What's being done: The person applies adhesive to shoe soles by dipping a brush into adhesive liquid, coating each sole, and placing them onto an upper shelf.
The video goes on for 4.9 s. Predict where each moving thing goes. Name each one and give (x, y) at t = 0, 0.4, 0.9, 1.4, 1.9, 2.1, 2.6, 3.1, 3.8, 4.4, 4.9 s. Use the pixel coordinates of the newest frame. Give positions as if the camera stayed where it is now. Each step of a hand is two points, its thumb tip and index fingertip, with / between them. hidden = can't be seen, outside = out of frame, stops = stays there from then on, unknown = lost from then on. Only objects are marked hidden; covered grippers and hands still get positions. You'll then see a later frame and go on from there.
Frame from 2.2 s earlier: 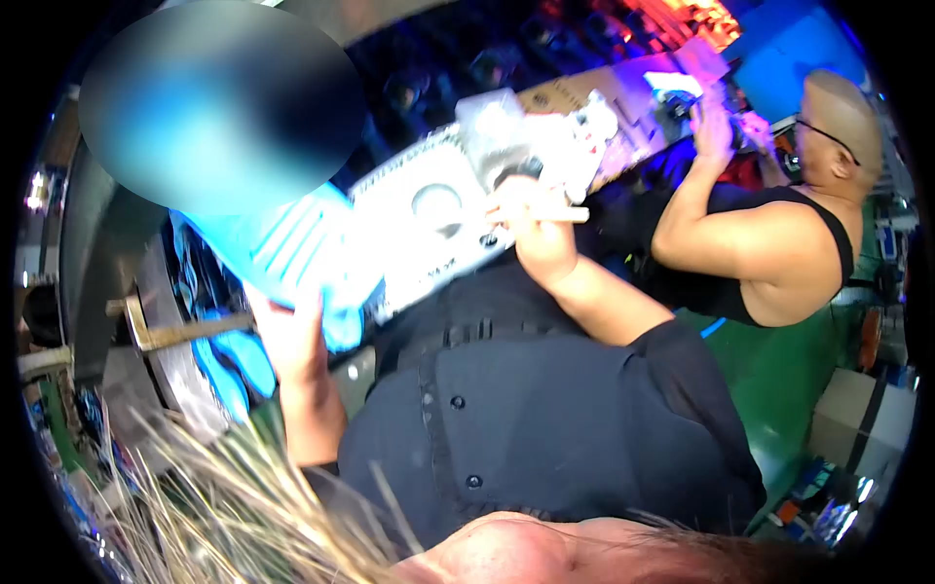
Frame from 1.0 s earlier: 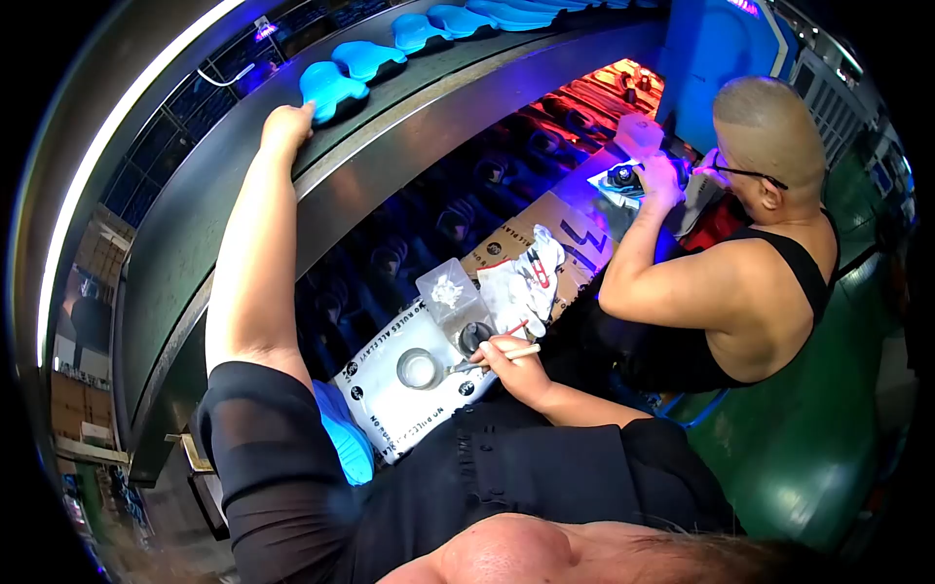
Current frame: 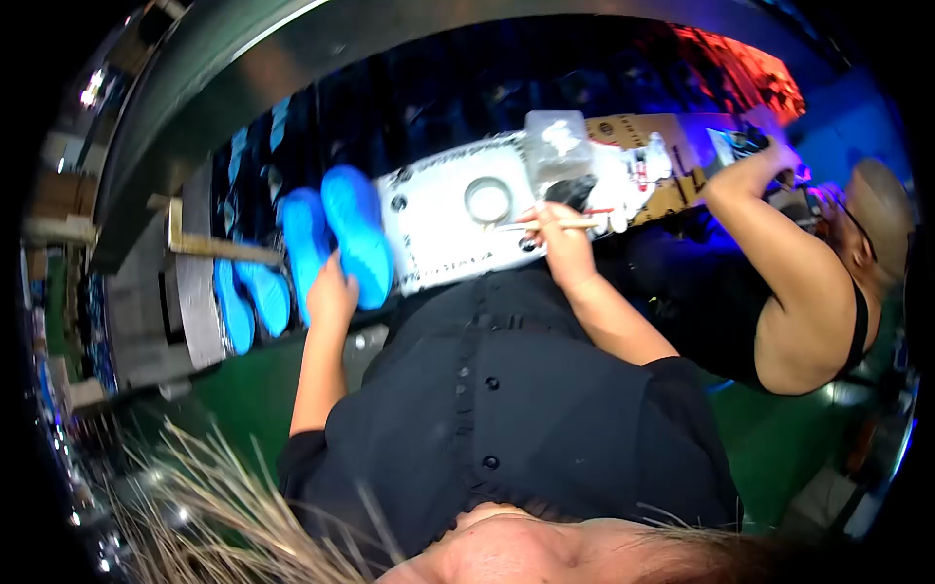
wooden-handled brush: (546, 225) (536, 227) (536, 223) (489, 250) (486, 252) (497, 245) (495, 251) (486, 257) (570, 230) (576, 230) (541, 224)
blue shoe sole: (358, 234) (358, 234) (363, 227) (332, 170) (335, 168) (332, 170) (332, 174) (322, 190) (297, 133) outside hidden
left hand: (348, 277)/(335, 253) (347, 265)/(336, 261) (349, 256)/(360, 250) (401, 244)/(373, 216) (404, 250)/(383, 224) (402, 251)/(382, 228) (406, 251)/(384, 231) (410, 251)/(394, 235) (355, 237)/(331, 179) outside/(472, 2) (292, 293)/(285, 286)
right hand: (538, 206)/(522, 221) (533, 207)/(517, 222) (534, 202)/(520, 214) (470, 242)/(469, 246) (470, 240)/(469, 247) (477, 237)/(480, 244) (475, 244)/(477, 247) (466, 249)/(468, 254) (548, 208)/(533, 220) (578, 210)/(557, 225) (530, 208)/(512, 223)

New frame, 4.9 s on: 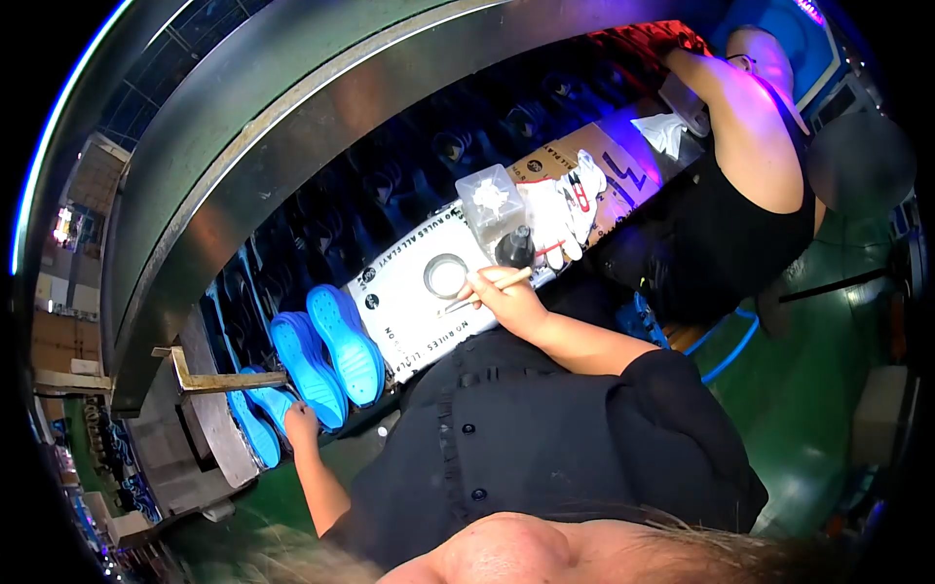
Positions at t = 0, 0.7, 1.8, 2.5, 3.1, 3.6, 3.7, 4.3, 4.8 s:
wooden-handled brush: (488, 289) (476, 300) (449, 335) (451, 333) (444, 337) (513, 297) (505, 298) (524, 288) (494, 277)
blue shoe sole: (308, 368) (311, 364) (313, 294) (295, 308) (288, 320) (276, 279) (324, 260) outside hidden
left hand: (303, 404)/(295, 399) (307, 397)/(313, 388) (380, 353)/(353, 333) (375, 351)/(346, 334) (375, 350)/(355, 339) (330, 347)/(302, 306) (342, 348)/(336, 285) (389, 145)/(354, 110) (339, 370)/(327, 363)
right hand: (473, 279)/(464, 297) (465, 284)/(458, 303) (429, 333)/(435, 336) (434, 331)/(437, 332) (428, 335)/(431, 335) (484, 286)/(481, 296) (489, 286)/(485, 297) (516, 273)/(507, 288) (476, 274)/(474, 282)

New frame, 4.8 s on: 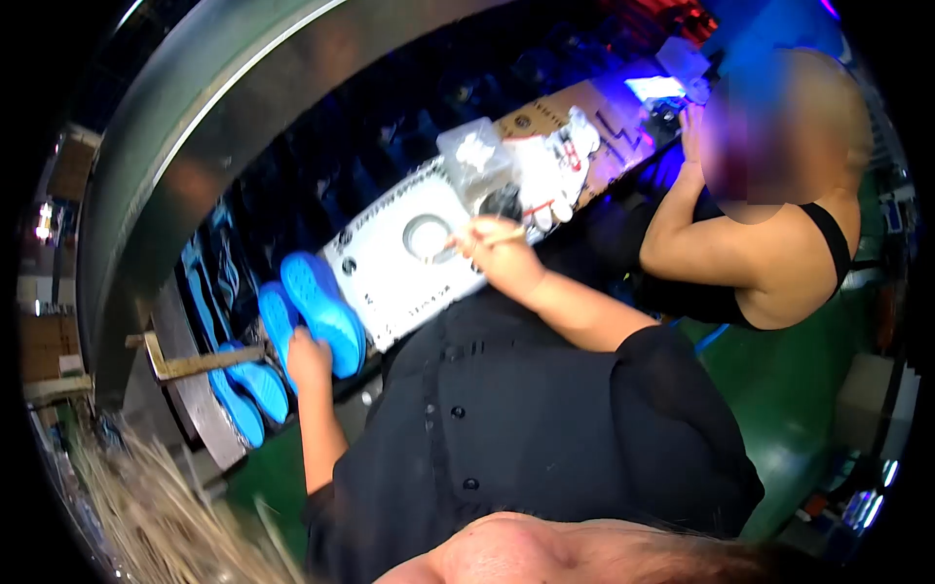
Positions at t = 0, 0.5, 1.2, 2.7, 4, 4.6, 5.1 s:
wooden-handled brush: (479, 241) (444, 234) (458, 224) (430, 289) (426, 299) (487, 246) (496, 248)
blue shoe sole: (324, 311) (306, 315) (260, 322) (273, 282) (294, 264) (285, 250) outside
left hand: (317, 341)/(305, 335) (316, 344)/(302, 332) (296, 343)/(296, 326) (351, 313)/(312, 295) (353, 312)/(327, 295) (274, 344)/(262, 256) (257, 47)/(285, 30)
right hand: (459, 237)/(457, 245) (423, 241)/(427, 239) (439, 220)/(437, 225) (408, 290)/(411, 289) (403, 305)/(409, 300) (461, 236)/(457, 251) (487, 230)/(477, 247)

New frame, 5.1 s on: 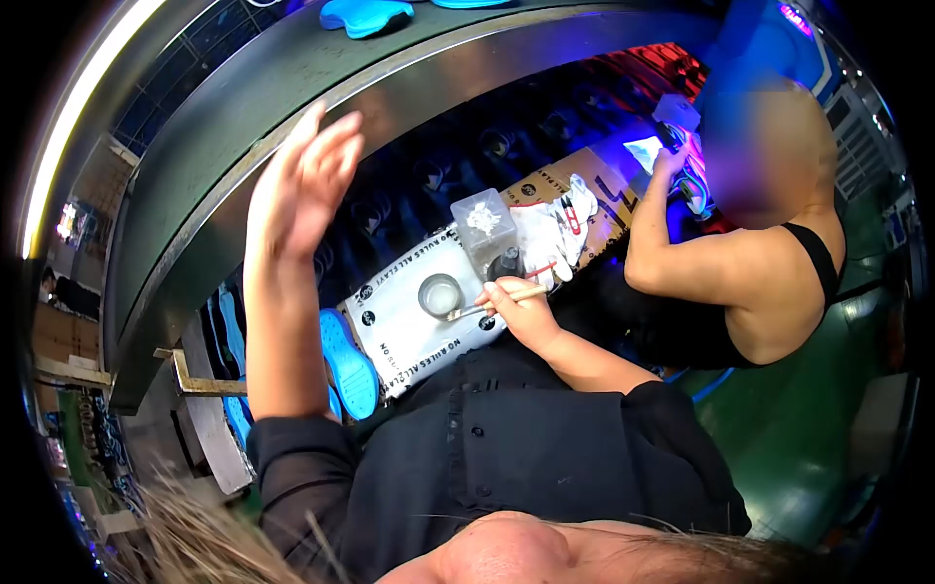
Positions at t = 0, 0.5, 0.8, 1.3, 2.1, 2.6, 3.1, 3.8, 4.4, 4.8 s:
wooden-handled brush: (497, 302) (492, 298) (492, 299) (481, 298) (445, 331) (437, 345) (430, 348) (501, 312) (563, 292) (571, 285)
blue shoe sole: (365, 16) (365, 16) (365, 16) (365, 16) (365, 16) (365, 16) (365, 16) (365, 16) (365, 16) outside
blue shoe sole: (317, 380) (317, 380) (317, 380) (299, 343) (307, 301) (312, 307) (302, 329) (266, 245) (360, 15) outside
left hand: (309, 124)/(328, 108) (312, 412)/(298, 406) (300, 400)/(295, 401) (331, 381)/(318, 361) (368, 353)/(344, 333) (372, 359)/(349, 342) (369, 359)/(354, 347) (287, 321)/(230, 277) (323, 12)/(299, 29) outside/(437, 14)
right hand: (489, 286)/(481, 302) (479, 287)/(473, 303) (480, 290)/(473, 306) (470, 287)/(460, 304) (427, 329)/(430, 333) (418, 344)/(424, 346) (410, 345)/(417, 349) (482, 299)/(481, 311) (559, 275)/(549, 289) (567, 269)/(554, 284)

